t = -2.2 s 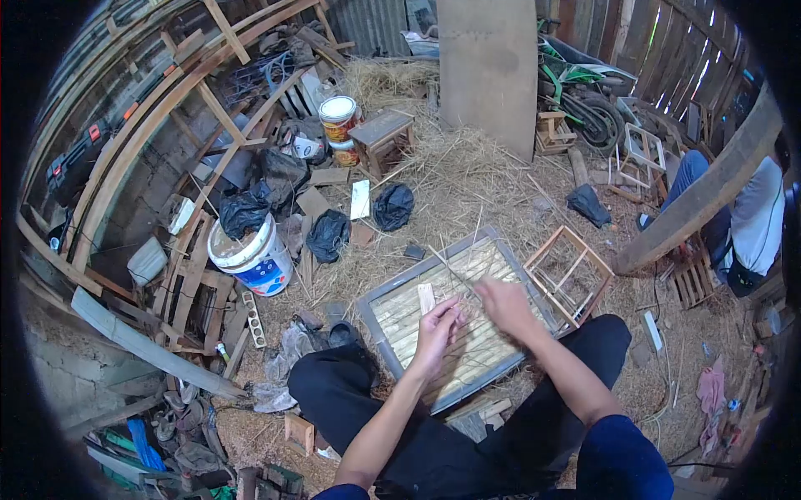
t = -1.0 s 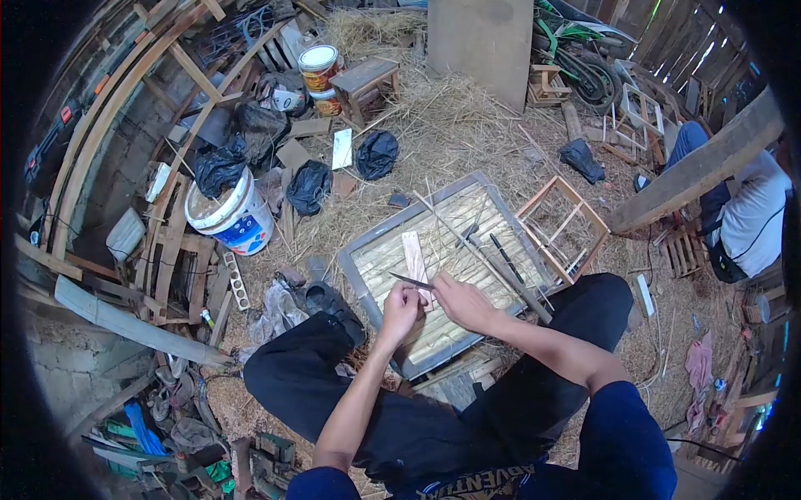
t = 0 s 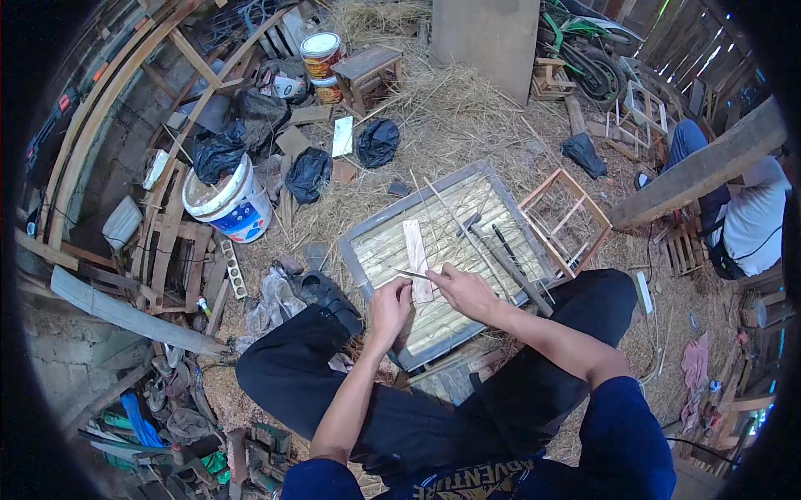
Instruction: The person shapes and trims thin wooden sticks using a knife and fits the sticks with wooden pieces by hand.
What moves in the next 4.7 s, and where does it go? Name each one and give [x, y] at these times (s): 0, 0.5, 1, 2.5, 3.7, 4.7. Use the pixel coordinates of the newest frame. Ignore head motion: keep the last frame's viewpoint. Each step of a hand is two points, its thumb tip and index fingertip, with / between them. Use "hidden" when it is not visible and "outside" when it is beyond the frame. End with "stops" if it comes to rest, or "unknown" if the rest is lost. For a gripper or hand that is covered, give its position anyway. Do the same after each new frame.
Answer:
black-handled knife: [433, 279] [440, 258] [433, 273] [429, 283] [445, 260] [447, 260]
thin wooden stick: [441, 250] [439, 253] [437, 248] [437, 226] stops
right hand: [443, 289]/[430, 273] [453, 267]/[441, 252] [444, 284]/[432, 267] [444, 292]/[431, 276] [456, 267]/[444, 250] [455, 268]/[443, 252]

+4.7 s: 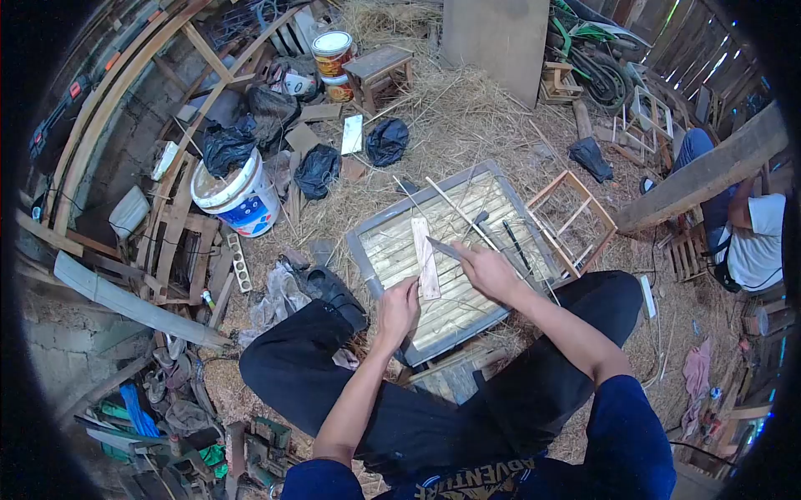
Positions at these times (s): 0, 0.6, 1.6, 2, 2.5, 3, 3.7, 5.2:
black-handled knife: [456, 255] [446, 269] [457, 252] [455, 256] [445, 276] [453, 255] [451, 267] [443, 240]
thin wooden stick: [449, 221] [445, 226] [446, 228] [446, 227] [454, 230] [454, 230] [454, 232] [440, 185]
left hand: [416, 286]/[416, 280] [409, 289]/[409, 286] [413, 287]/[411, 284] [414, 287]/[410, 285] [414, 289]/[413, 277] [413, 291]/[414, 278] [408, 300]/[411, 285] [413, 256]/[422, 255]
right hand: [463, 263]/[452, 247] [457, 276]/[447, 262] [466, 256]/[453, 238] [464, 263]/[445, 245] [453, 281]/[436, 267] [463, 264]/[445, 250] [464, 272]/[436, 255] [453, 257]/[431, 242]

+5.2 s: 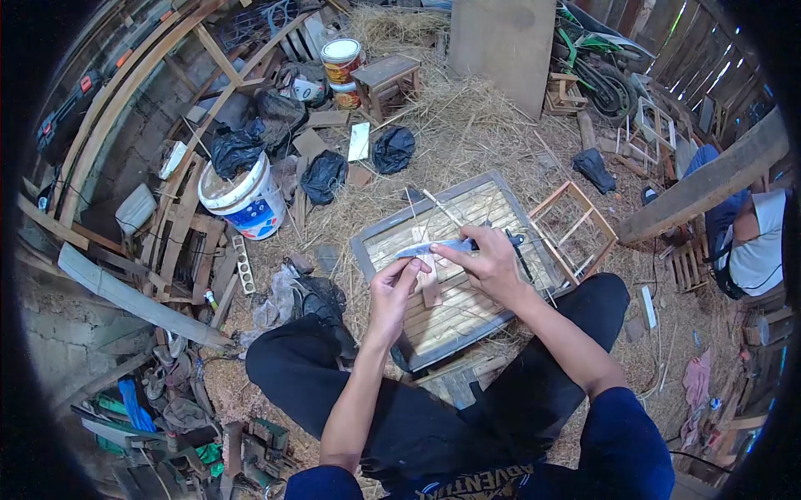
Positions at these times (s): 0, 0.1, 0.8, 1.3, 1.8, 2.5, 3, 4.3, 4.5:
black-handled knife: [446, 246] [453, 237] [441, 263] [455, 245] [447, 248] [488, 197] [504, 194] [474, 233] [527, 197]
thin wooden stick: [444, 194] [446, 183] [452, 215] [450, 195] [454, 192] [453, 201] [451, 217] [460, 252] [450, 238]
left hand: [416, 261]/[425, 261] [418, 260]/[425, 253] [423, 274]/[429, 260] [419, 274]/[426, 264] [418, 269]/[427, 275] [420, 282]/[422, 266] [412, 294]/[417, 279] [438, 289]/[440, 285] [423, 274]/[428, 274]
right hand: [456, 263]/[434, 248] [462, 256]/[443, 237] [459, 274]/[434, 266] [470, 256]/[444, 244] [462, 262]/[438, 251] [510, 222]/[485, 196] [520, 216]/[500, 192] [459, 243]/[455, 246] [509, 201]/[505, 212]

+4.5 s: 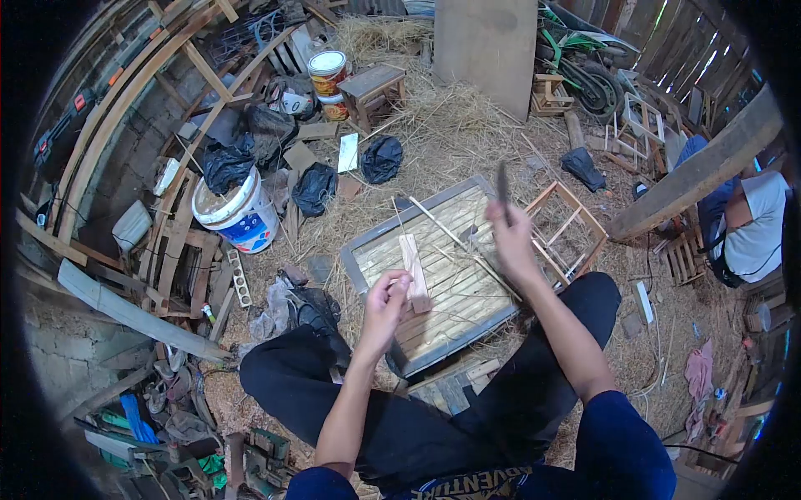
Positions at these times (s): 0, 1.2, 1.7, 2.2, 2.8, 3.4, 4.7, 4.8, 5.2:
black-handled knife: [504, 200] [447, 259] [464, 260] [482, 260] stops
thin wooden stick: [432, 244] [463, 239] [379, 232] [438, 260] [442, 272] [430, 286] [424, 278] [422, 277] [420, 271]
flat pale wooden slat: [414, 272] [414, 272] [414, 272] [414, 272] [414, 272] [414, 272] [399, 266] stops
left hand: [406, 281]/[412, 281] [433, 290]/[440, 274] [377, 278]/[381, 263] [412, 283]/[414, 273] [416, 290]/[416, 286] [417, 291]/[417, 287] [400, 286]/[396, 279] [399, 286]/[393, 274] [403, 283]/[398, 270]
right hand: [489, 204]/[486, 216] [448, 264]/[457, 248] [476, 276]/[475, 219] [444, 263]/[449, 253] [456, 265]/[467, 265] [446, 286]/[445, 281] [443, 282]/[438, 271] [443, 284]/[436, 273] [439, 281]/[431, 271]

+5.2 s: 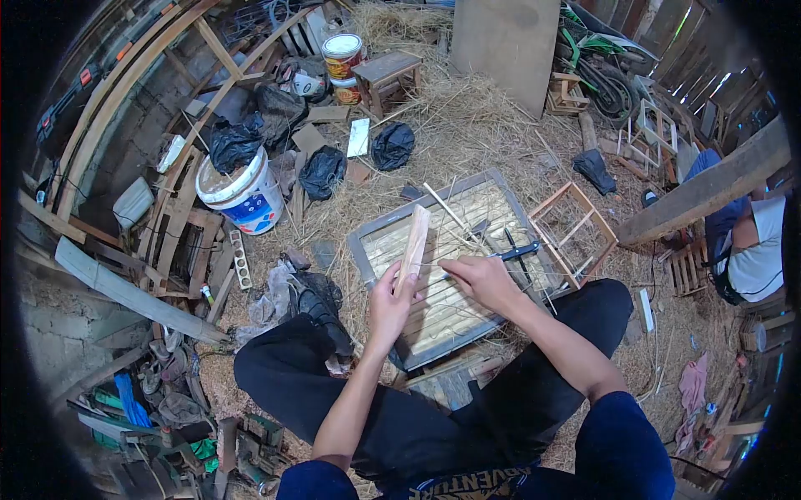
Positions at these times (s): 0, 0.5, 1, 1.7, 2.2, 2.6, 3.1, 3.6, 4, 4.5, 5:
thin wooden stick: [433, 264] [433, 260] [420, 251] [407, 237] [416, 239] [415, 247] [415, 245] [416, 248] [451, 235] [455, 222] [453, 217]
flat pale wooden slat: [412, 251] [430, 251] [418, 240] [399, 223] [447, 236] [403, 229] [403, 226] [412, 235] [422, 252] [446, 238] [450, 228]
left hand: [414, 275]/[409, 261] [428, 281]/[420, 259] [417, 269]/[407, 247] [397, 254]/[385, 233] [436, 270]/[430, 244] [405, 262]/[396, 241] [401, 257]/[392, 236] [413, 266]/[403, 244] [423, 282]/[410, 260] [437, 275]/[430, 250] [436, 268]/[434, 242]
right hand: [452, 275]/[444, 265] [450, 275]/[443, 263] [452, 267]/[449, 260] [457, 253]/[455, 244] [454, 261]/[449, 250] [459, 265]/[455, 255] [459, 257]/[458, 250] [464, 262]/[457, 252] [467, 271]/[463, 263] [457, 266]/[457, 262] [454, 257]/[454, 252]

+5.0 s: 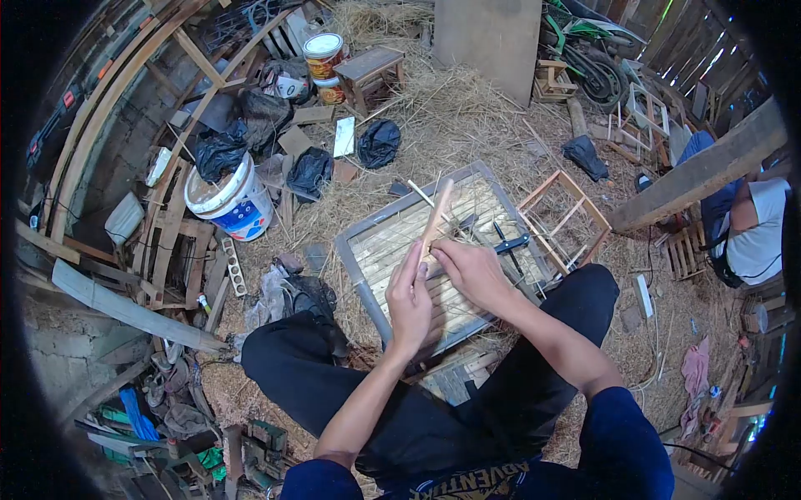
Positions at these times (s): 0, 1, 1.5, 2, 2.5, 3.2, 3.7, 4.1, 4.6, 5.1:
thin wooden stick: [436, 215] [437, 211] [441, 218] [440, 217] [432, 232] [368, 210] [372, 204] [376, 201] [367, 206] [376, 209]
flat pale wooden slat: [433, 227] [439, 229] [398, 220] [413, 228] [437, 239] [414, 235] [438, 243] [444, 247] [428, 248] [431, 242]
left hand: [421, 268]/[418, 242] [427, 264]/[417, 241] [397, 254]/[388, 232] [408, 260]/[400, 236] [432, 272]/[425, 248] [409, 257]/[402, 238] [428, 260]/[423, 246] [431, 266]/[428, 248] [421, 262]/[417, 247] [422, 261]/[416, 245]

